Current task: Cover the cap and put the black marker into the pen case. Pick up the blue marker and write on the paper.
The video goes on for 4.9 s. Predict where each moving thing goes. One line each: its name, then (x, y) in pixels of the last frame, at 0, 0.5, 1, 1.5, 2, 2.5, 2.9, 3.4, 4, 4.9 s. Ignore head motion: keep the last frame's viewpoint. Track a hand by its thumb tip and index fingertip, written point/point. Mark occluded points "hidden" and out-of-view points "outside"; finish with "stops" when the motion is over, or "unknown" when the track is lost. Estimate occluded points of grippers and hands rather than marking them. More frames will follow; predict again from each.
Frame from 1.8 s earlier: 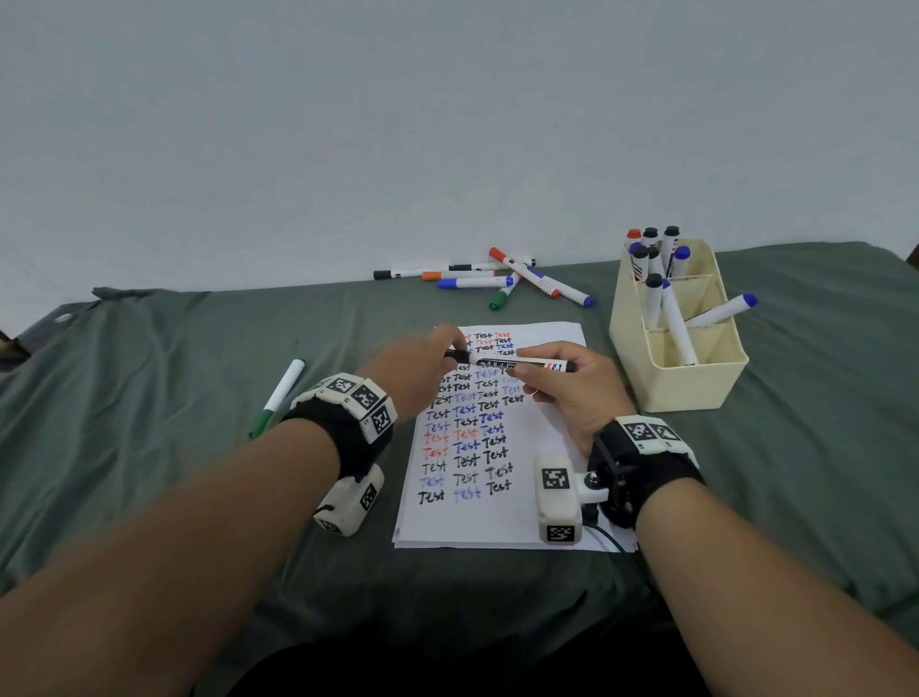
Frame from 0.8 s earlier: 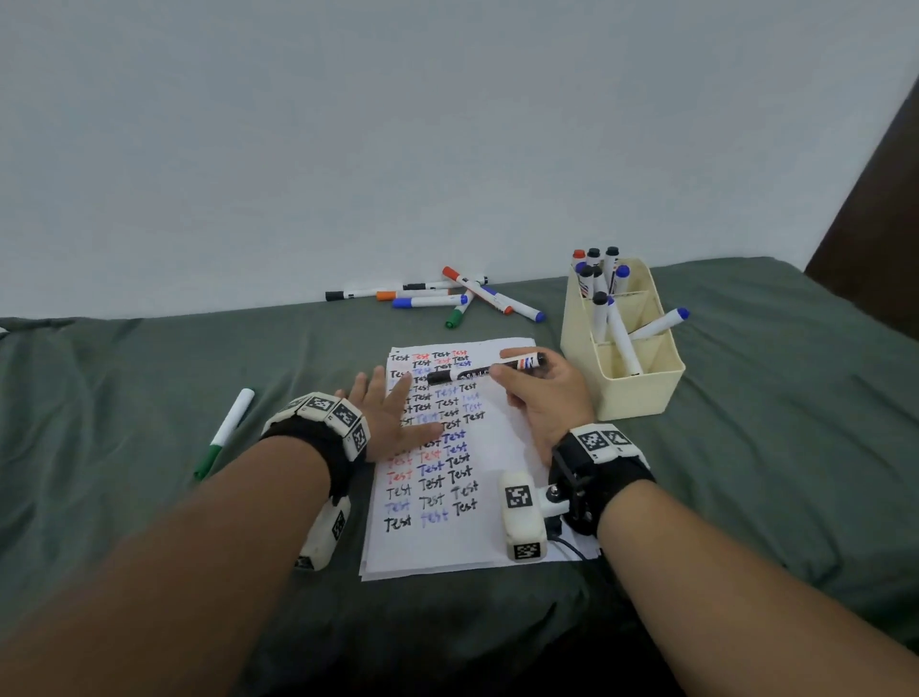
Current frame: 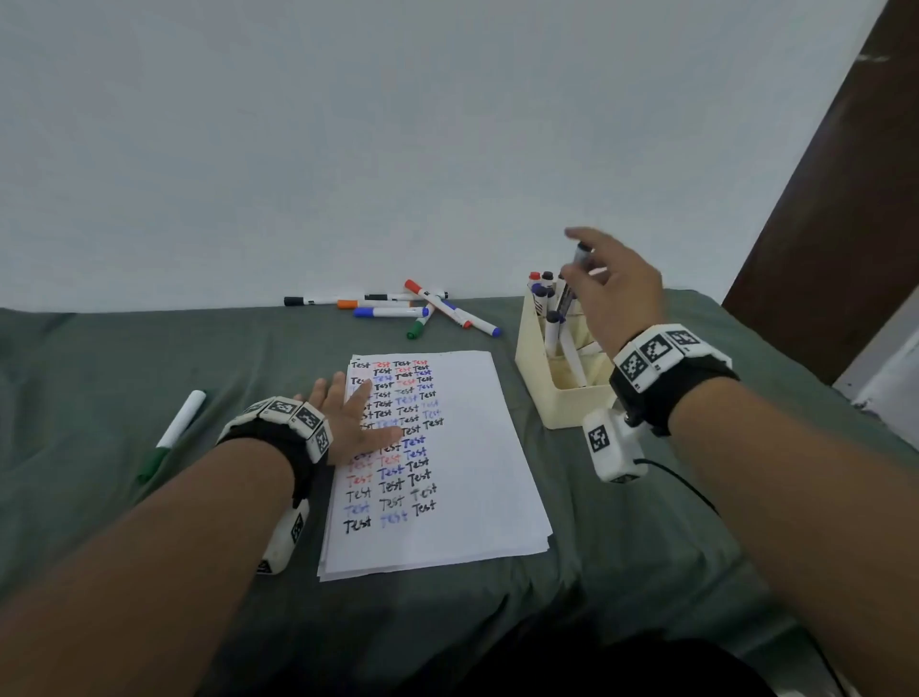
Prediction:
black marker: (570, 287) (559, 297) (549, 305) stops
blue marker: (474, 320) (474, 320) (474, 320) (474, 320) (474, 320) (452, 329) (463, 305) (428, 350) (429, 374) (438, 365)
left hand: (398, 432)/(364, 383) (398, 433)/(364, 383) (399, 434)/(363, 383) (404, 385)/(358, 385) (452, 333)/(465, 301) (448, 343)/(449, 328) (462, 318)/(460, 310) (409, 353)/(410, 351) (417, 378)/(415, 363) (303, 395)/(306, 362)
right hand: (572, 265)/(566, 231) (537, 287)/(541, 317) (442, 377)/(465, 338) (437, 416)/(475, 363) (437, 419)/(475, 364) (437, 418)/(474, 364) (434, 419)/(473, 361) (443, 379)/(441, 335) (446, 386)/(457, 388) (446, 374)/(462, 381)

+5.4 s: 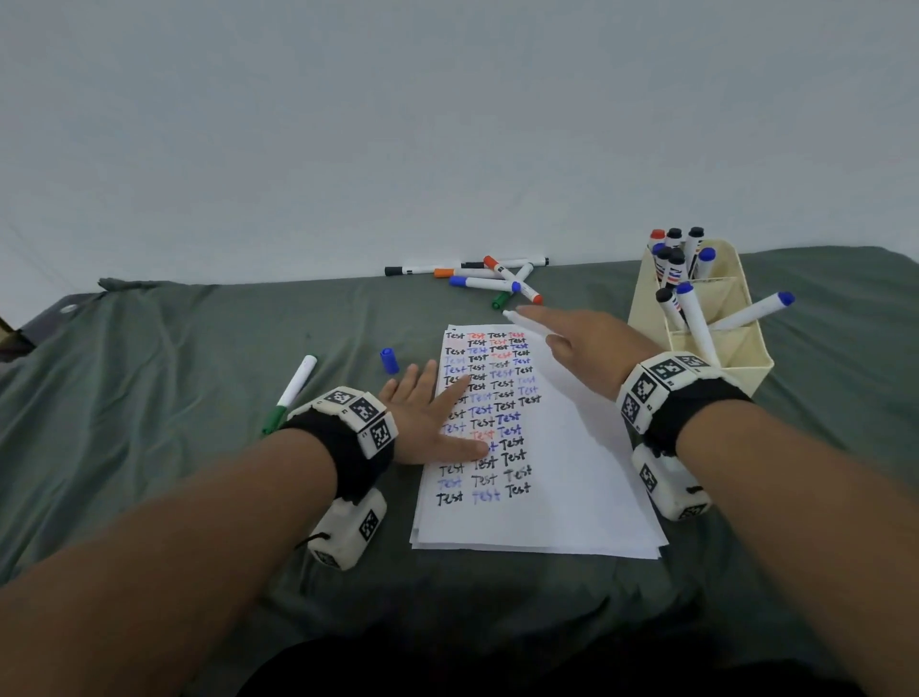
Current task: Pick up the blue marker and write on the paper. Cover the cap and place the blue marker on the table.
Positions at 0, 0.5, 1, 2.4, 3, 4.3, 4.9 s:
blue marker: (543, 329) (562, 293) (585, 360) (579, 370) (582, 369) (584, 365) (558, 361)
blue marker cap: (389, 361) (389, 361) (389, 361) (389, 361) (389, 361) (389, 361) (433, 352)
left hand: (483, 450)/(463, 376) (486, 451)/(465, 376) (486, 450)/(464, 376) (489, 451)/(465, 375) (490, 451)/(465, 374) (480, 415)/(466, 375) (418, 345)/(428, 340)
right hand: (552, 332)/(522, 306) (566, 290)/(558, 281) (551, 366)/(567, 362) (546, 381)/(560, 378) (551, 379)/(565, 377) (553, 366)/(562, 359) (549, 366)/(550, 354)

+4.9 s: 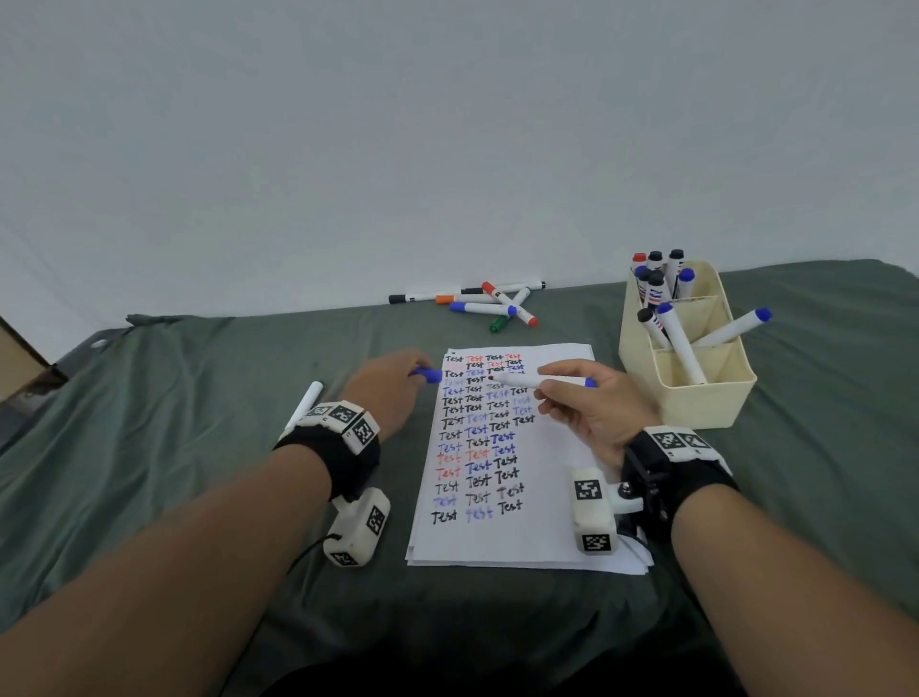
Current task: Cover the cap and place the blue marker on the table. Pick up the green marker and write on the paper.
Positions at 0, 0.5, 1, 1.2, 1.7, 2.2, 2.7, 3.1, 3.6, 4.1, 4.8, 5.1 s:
blue marker: (546, 381) (534, 385) (526, 392) (518, 394) (297, 384) (301, 405) (297, 407) (294, 408) stops
blue marker cap: (428, 375) (482, 383) (480, 392) (472, 395) (269, 402) hidden hidden hidden hidden hidden hidden hidden
green marker: (510, 309) (510, 309) (510, 309) (510, 309) (510, 309) (510, 309) (510, 309) (510, 309) (510, 309) (481, 324) (480, 342) (516, 367)
green marker cap: (498, 323) (498, 323) (498, 323) (498, 323) (498, 323) (498, 323) (498, 323) (498, 323) (479, 326) (459, 329) (444, 332) (485, 355)
left hand: (416, 369)/(426, 364) (474, 382)/(479, 374) (473, 391)/(475, 389) (465, 393)/(465, 392) (270, 402)/(262, 413) (285, 422)/(275, 412) (387, 357)/(382, 338) (475, 327)/(473, 310) (508, 325)/(482, 327) (453, 331)/(465, 310) (432, 330)/(446, 324) (478, 354)/(490, 351)
right hand: (540, 385)/(540, 374) (535, 390)/(533, 376) (521, 396)/(521, 378) (513, 400)/(512, 379) (497, 425)/(503, 399) (500, 416)/(502, 386) (518, 409)/(531, 366) (520, 416)/(531, 373) (521, 413)/(530, 375) (520, 411)/(530, 374) (522, 396)/(531, 335) (529, 376)/(534, 376)

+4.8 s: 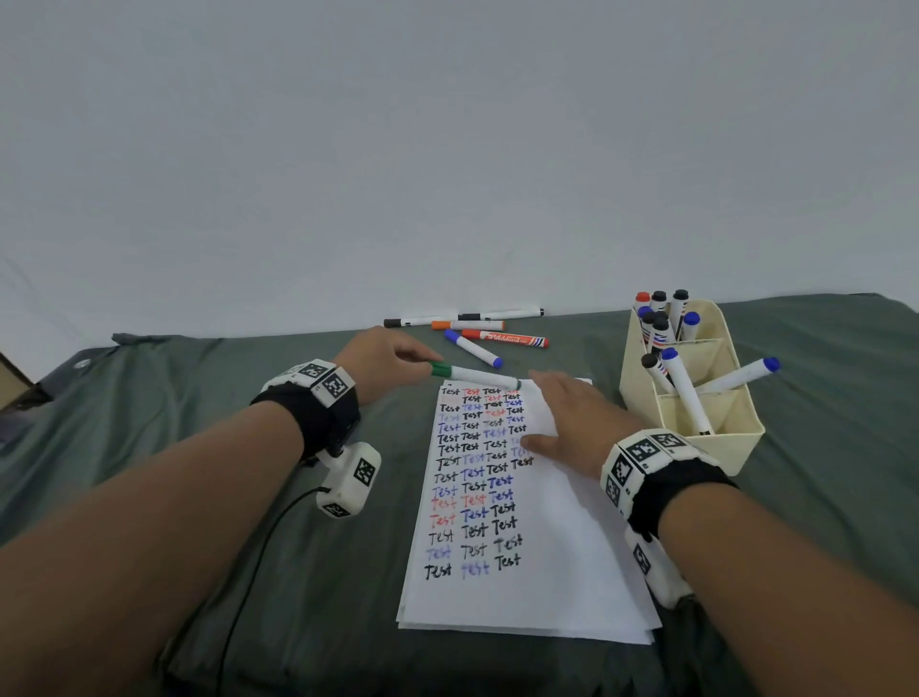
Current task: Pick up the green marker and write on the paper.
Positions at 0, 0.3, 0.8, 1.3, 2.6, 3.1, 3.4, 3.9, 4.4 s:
green marker: (477, 377) (515, 403) (519, 414) (518, 406) (532, 379) (566, 370) (580, 422) (565, 432) (568, 430)
green marker cap: (441, 369) (483, 395) (447, 403) (413, 410) (372, 430) stops
left hand: (428, 366)/(443, 360) (475, 393)/(488, 390) (508, 417)/(498, 419) (400, 421)/(414, 387) (485, 521)/(465, 433) stops
right hand: (520, 437)/(530, 371) (528, 416)/(533, 415) (526, 422)/(533, 425) (524, 419)/(538, 420) (536, 406)/(515, 386) (547, 367)/(539, 375) (533, 438)/(548, 431) (528, 460)/(539, 457) (534, 453)/(541, 453)

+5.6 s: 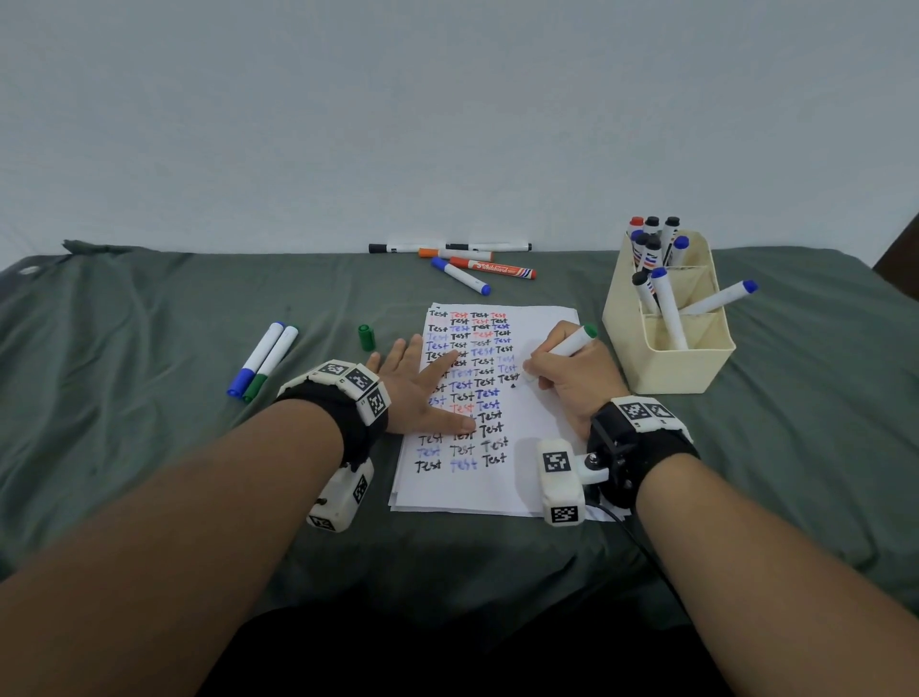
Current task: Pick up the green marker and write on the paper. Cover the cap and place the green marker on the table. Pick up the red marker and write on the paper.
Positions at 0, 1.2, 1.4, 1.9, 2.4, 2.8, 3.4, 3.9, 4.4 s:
green marker: (561, 351) (553, 348) (542, 344) (526, 344) (521, 345) (519, 346) (356, 318) (235, 344) (252, 358)
green marker cap: (366, 338) (366, 338) (385, 332) (433, 319) (482, 330) (482, 333) hidden hidden (221, 385)
left hand: (475, 426)/(453, 350) (457, 380)/(440, 343) (393, 339)/(395, 320) (419, 318)/(419, 318) (466, 328)/(477, 328) (473, 333)/(475, 333) (335, 322)/(352, 309) (215, 348)/(223, 336) (215, 352)/(237, 353)
right hand: (527, 369)/(537, 365) (519, 344)/(530, 341) (531, 337)/(523, 332) (520, 341)/(522, 328) (518, 343)/(520, 328) (515, 345)/(519, 332) (491, 360)/(509, 339) (478, 373)/(489, 340) (499, 381)/(515, 346)

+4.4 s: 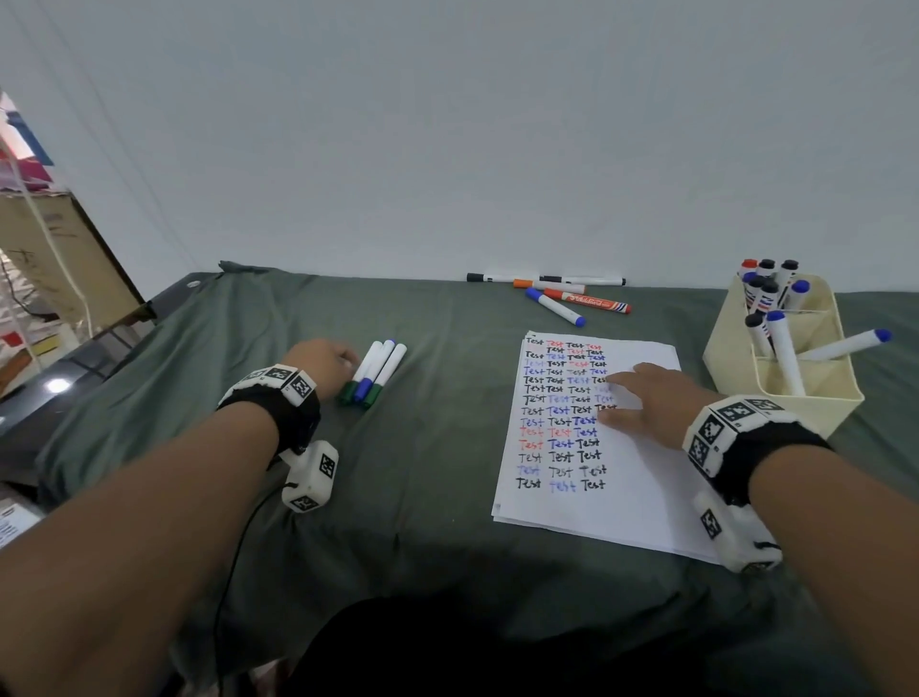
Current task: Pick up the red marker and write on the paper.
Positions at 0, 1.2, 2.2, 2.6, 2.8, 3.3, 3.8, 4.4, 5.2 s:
red marker: (587, 300) (587, 300) (598, 302) (612, 341) (614, 362) (607, 367) (612, 367) (622, 347) (674, 377)
red marker cap: (553, 293) hidden hidden hidden hidden hidden (483, 359) stops
left hand: (341, 362)/(357, 364) (566, 290)/(568, 289) (549, 304)/(570, 293) (590, 340)/(594, 343) (592, 359)/(591, 360) (519, 353)/(524, 337) (479, 367)/(492, 352) (563, 459)/(547, 384) (570, 461)/(549, 386)
right hand: (595, 411)/(609, 379) (602, 408)/(613, 383) (607, 398)/(624, 366) (628, 375)/(631, 334) (627, 375)/(629, 376) (624, 379)/(626, 382) (626, 376)/(629, 379) (628, 372)/(605, 349) (624, 386)/(654, 373)

